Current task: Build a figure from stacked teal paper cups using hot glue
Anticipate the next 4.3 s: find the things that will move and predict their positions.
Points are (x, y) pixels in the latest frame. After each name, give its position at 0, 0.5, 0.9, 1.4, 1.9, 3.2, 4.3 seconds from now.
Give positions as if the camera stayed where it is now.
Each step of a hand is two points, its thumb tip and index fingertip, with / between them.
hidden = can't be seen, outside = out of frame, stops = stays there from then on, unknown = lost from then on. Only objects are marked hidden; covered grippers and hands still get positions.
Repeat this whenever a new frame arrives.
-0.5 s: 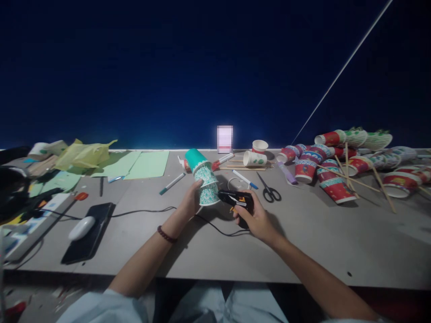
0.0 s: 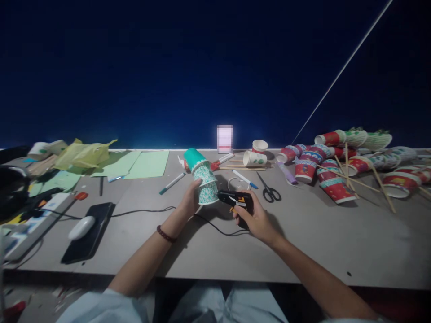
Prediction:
stacked teal paper cups: (201, 176) (201, 175) (200, 175) (199, 174) (199, 174) (198, 176) (193, 173)
black hot glue gun: (239, 201) (239, 201) (238, 202) (239, 202) (238, 203) (251, 191) (222, 195)
left hand: (202, 178)/(212, 179) (202, 178)/(211, 178) (201, 177)/(210, 178) (201, 176)/(209, 176) (201, 177)/(208, 177) (194, 172)/(206, 173) (187, 172)/(199, 169)
right hand: (235, 206)/(238, 196) (235, 206)/(237, 196) (235, 207)/(237, 197) (235, 207)/(237, 197) (235, 208)/(236, 198) (250, 189)/(253, 186) (221, 190)/(223, 184)

